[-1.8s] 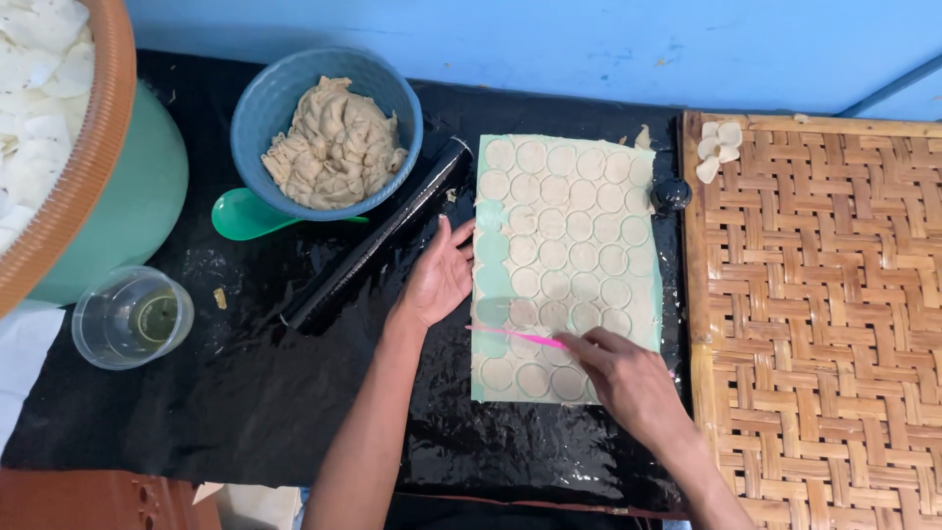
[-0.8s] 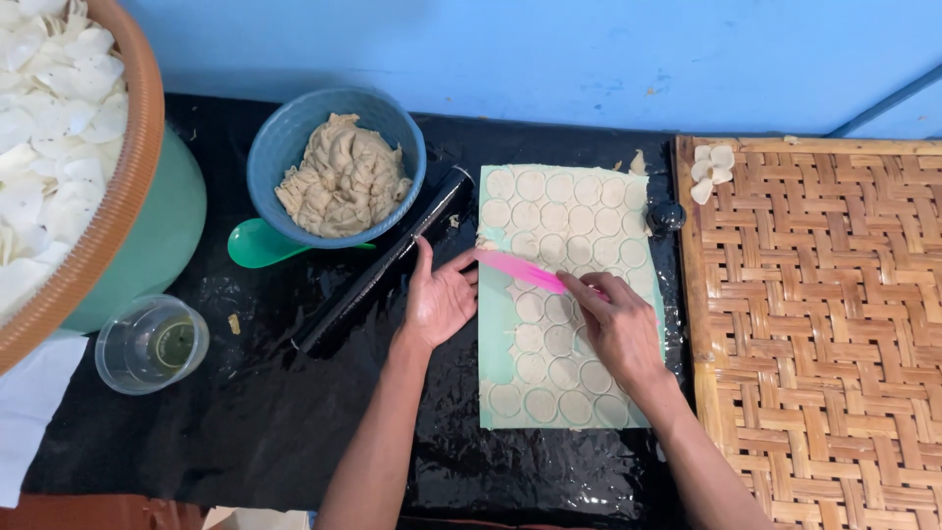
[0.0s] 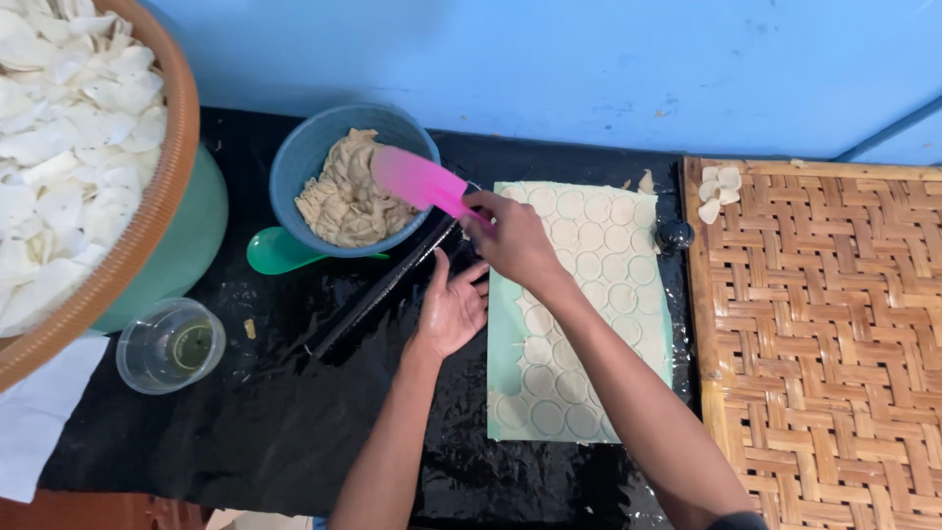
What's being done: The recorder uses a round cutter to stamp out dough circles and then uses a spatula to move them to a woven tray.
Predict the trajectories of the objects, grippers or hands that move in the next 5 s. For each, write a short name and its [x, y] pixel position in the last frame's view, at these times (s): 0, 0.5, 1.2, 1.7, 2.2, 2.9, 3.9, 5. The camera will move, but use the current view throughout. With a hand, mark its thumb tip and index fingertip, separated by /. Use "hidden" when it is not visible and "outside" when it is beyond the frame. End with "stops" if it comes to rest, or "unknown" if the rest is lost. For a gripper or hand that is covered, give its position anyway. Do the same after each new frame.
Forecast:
pink spatula: [433, 187] [576, 236] [599, 293] [596, 286] [597, 287] [592, 280] [622, 276] [790, 223]
dough circle: [537, 262] [537, 262] [537, 262] [537, 262] [537, 262] [538, 266] [581, 249] [762, 185]
left hand: [435, 249]/[505, 259] [495, 298]/[501, 250] [501, 304]/[507, 254] [502, 306]/[506, 255] [499, 307]/[502, 257] [496, 307]/[502, 257] [502, 300]/[507, 263] [503, 292]/[511, 266]
right hand: [469, 221]/[471, 204] [600, 282]/[610, 264] [619, 336]/[627, 320] [621, 328]/[625, 311] [621, 328]/[628, 310] [619, 319]/[628, 304] [657, 319]/[639, 314] [796, 261]/[805, 248]

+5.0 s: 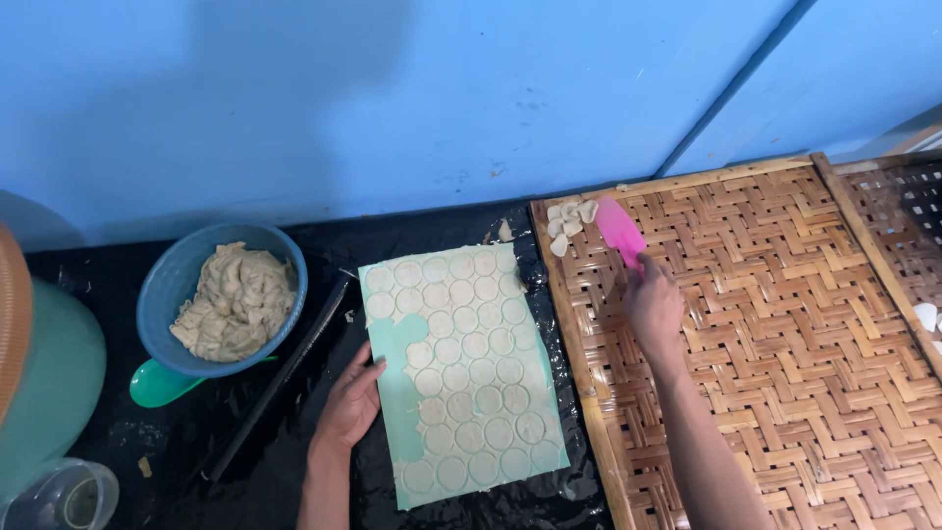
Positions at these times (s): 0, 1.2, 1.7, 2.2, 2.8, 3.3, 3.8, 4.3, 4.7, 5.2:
pink spatula: [623, 237] [590, 312] [492, 352] [490, 352] [476, 358] [605, 282] [626, 255] [596, 272] [492, 373] [468, 361]
green sheet with stamped dough: [459, 371] [474, 353] stops
dough circle: [419, 355] [419, 355] [419, 355] [419, 355] [429, 342] [571, 249] [592, 228] [585, 230] [577, 232] [577, 232]
left hand: [381, 362]/[389, 333] [399, 321]/[411, 310] [393, 332]/[406, 307] stops
right hand: [635, 269]/[641, 255] [601, 361]/[607, 348] [519, 392]/[525, 375] [516, 395]/[522, 375] [504, 399]/[499, 392] [617, 323]/[623, 316] [635, 285]/[643, 279] [609, 321]/[615, 302] [523, 414]/[526, 391] [503, 395]/[499, 375]

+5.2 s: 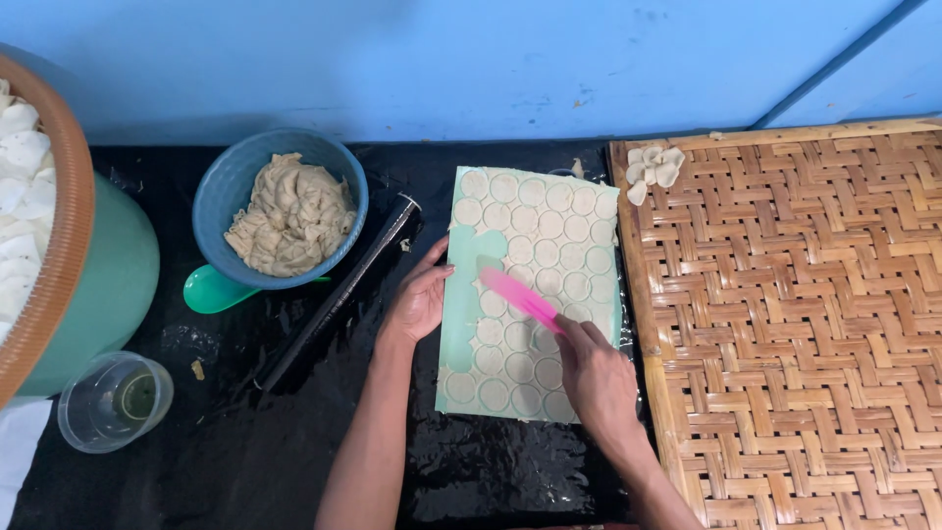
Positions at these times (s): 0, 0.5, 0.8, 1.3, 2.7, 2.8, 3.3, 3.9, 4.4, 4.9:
pink spatula: [527, 300] [545, 311] [546, 313] [539, 310] [683, 224] [681, 220] [691, 220] [521, 241] [514, 234] [512, 232]
dough circle: [493, 303] [493, 303] [493, 303] [493, 301] [650, 186] stops
right hand: [561, 337]/[559, 317] [577, 355]/[579, 334] [579, 356]/[581, 335] [571, 349]/[575, 329] [690, 264]/[699, 255] [690, 257]/[698, 249] [692, 279]/[703, 249] [545, 292]/[546, 267] [540, 282]/[541, 256] [536, 277]/[537, 254]

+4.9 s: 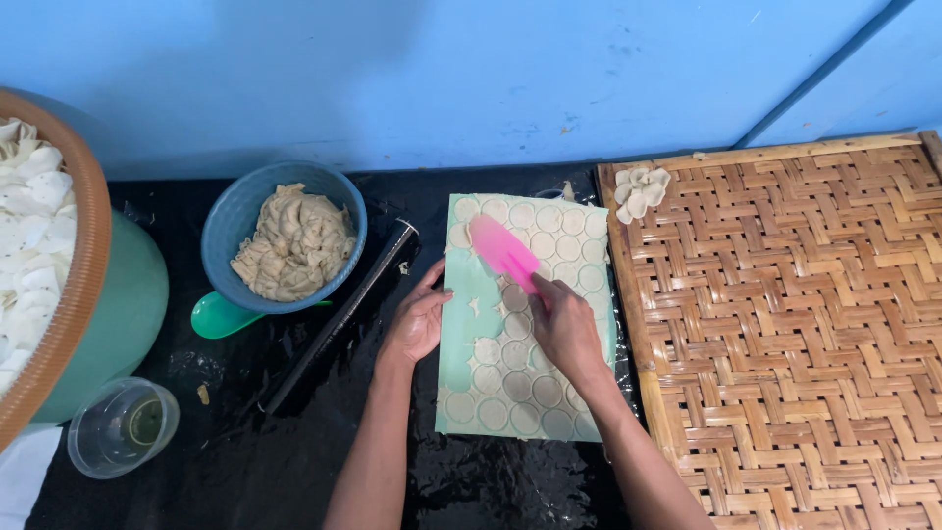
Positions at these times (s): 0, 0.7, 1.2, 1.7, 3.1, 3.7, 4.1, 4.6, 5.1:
pink spatula: [508, 255] [569, 253] [685, 242] [698, 237] [566, 288] [556, 293] [573, 286] [525, 307] [522, 303]
dough circle: [462, 236] [531, 217] [655, 196] stops
dough circle: [517, 270] [517, 270] [517, 270] [517, 270] [517, 270] [518, 271] [532, 252] [479, 283] [482, 279]
right hand: [533, 298]/[533, 275] [591, 303]/[590, 283] [689, 282]/[695, 274] [703, 280]/[716, 260] [592, 331]/[593, 310] [583, 335]/[587, 318] [602, 335]/[592, 322] [555, 345]/[550, 329] [549, 339]/[549, 325]

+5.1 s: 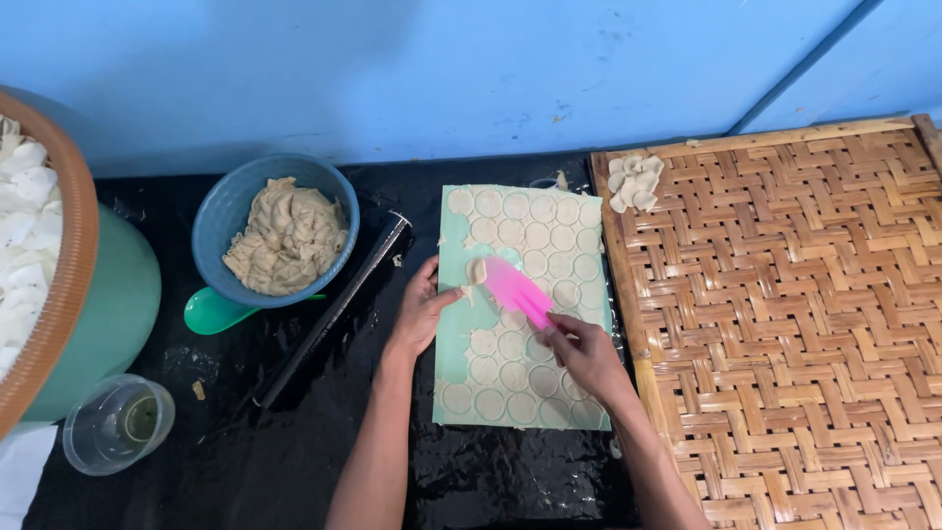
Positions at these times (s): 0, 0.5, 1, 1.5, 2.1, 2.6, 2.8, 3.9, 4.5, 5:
pink spatula: [520, 294] [625, 255] [663, 248] [534, 303] [542, 295] [567, 310] [563, 305] [554, 302] [672, 241] [684, 239]
dough circle: [478, 271] [592, 222] [629, 211] stops
dough circle: [514, 289] [514, 289] [514, 289] [514, 289] [514, 289] [514, 289] [514, 289] [515, 272] [643, 199] [642, 207]
right hand: [547, 330]/[547, 317] [638, 305]/[647, 291] [672, 285]/[681, 275] [566, 348]/[564, 323] [564, 347]/[566, 324] [592, 357]/[594, 331] [589, 352]/[591, 327] [583, 352]/[578, 334] [678, 284]/[688, 271] [689, 292]/[700, 268]

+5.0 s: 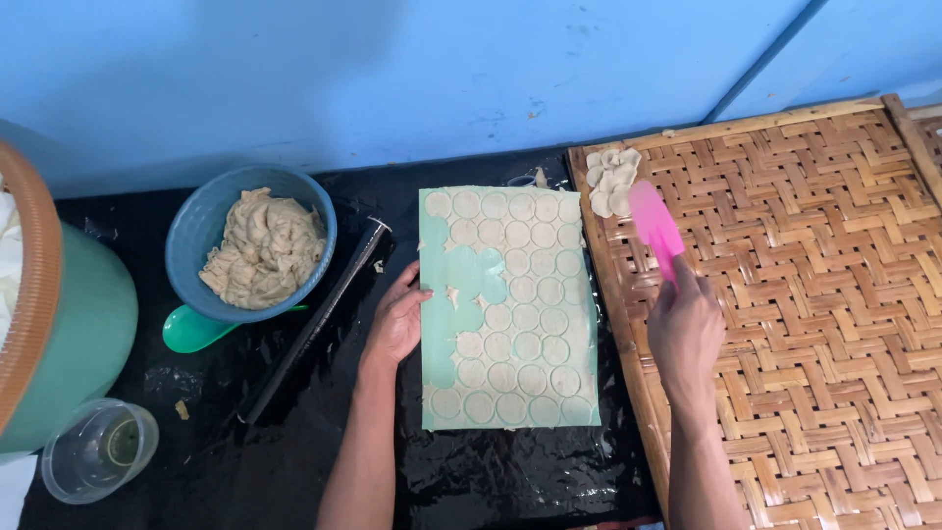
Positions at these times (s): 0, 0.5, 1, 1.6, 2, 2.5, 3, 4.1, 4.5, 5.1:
pink spatula: [659, 231] [482, 248] [477, 243] [468, 244] [569, 247] [636, 246] [653, 252] [506, 245] stops
dough circle: [439, 205] [439, 205] [439, 205] [423, 217] [540, 212] [602, 205] [597, 216] stops
dough circle: [467, 205] [467, 205] [467, 205] [467, 205] [467, 205] [467, 205] [467, 205] [467, 205] [451, 215] [450, 217]
right hand: [667, 284]/[677, 260] [509, 297]/[508, 271] [504, 286]/[504, 264] [496, 291]/[495, 269] [586, 299]/[591, 275] [645, 293]/[652, 277] [661, 298]/[672, 278] [528, 290]/[530, 268] [521, 287]/[523, 267] [531, 297]/[528, 277]

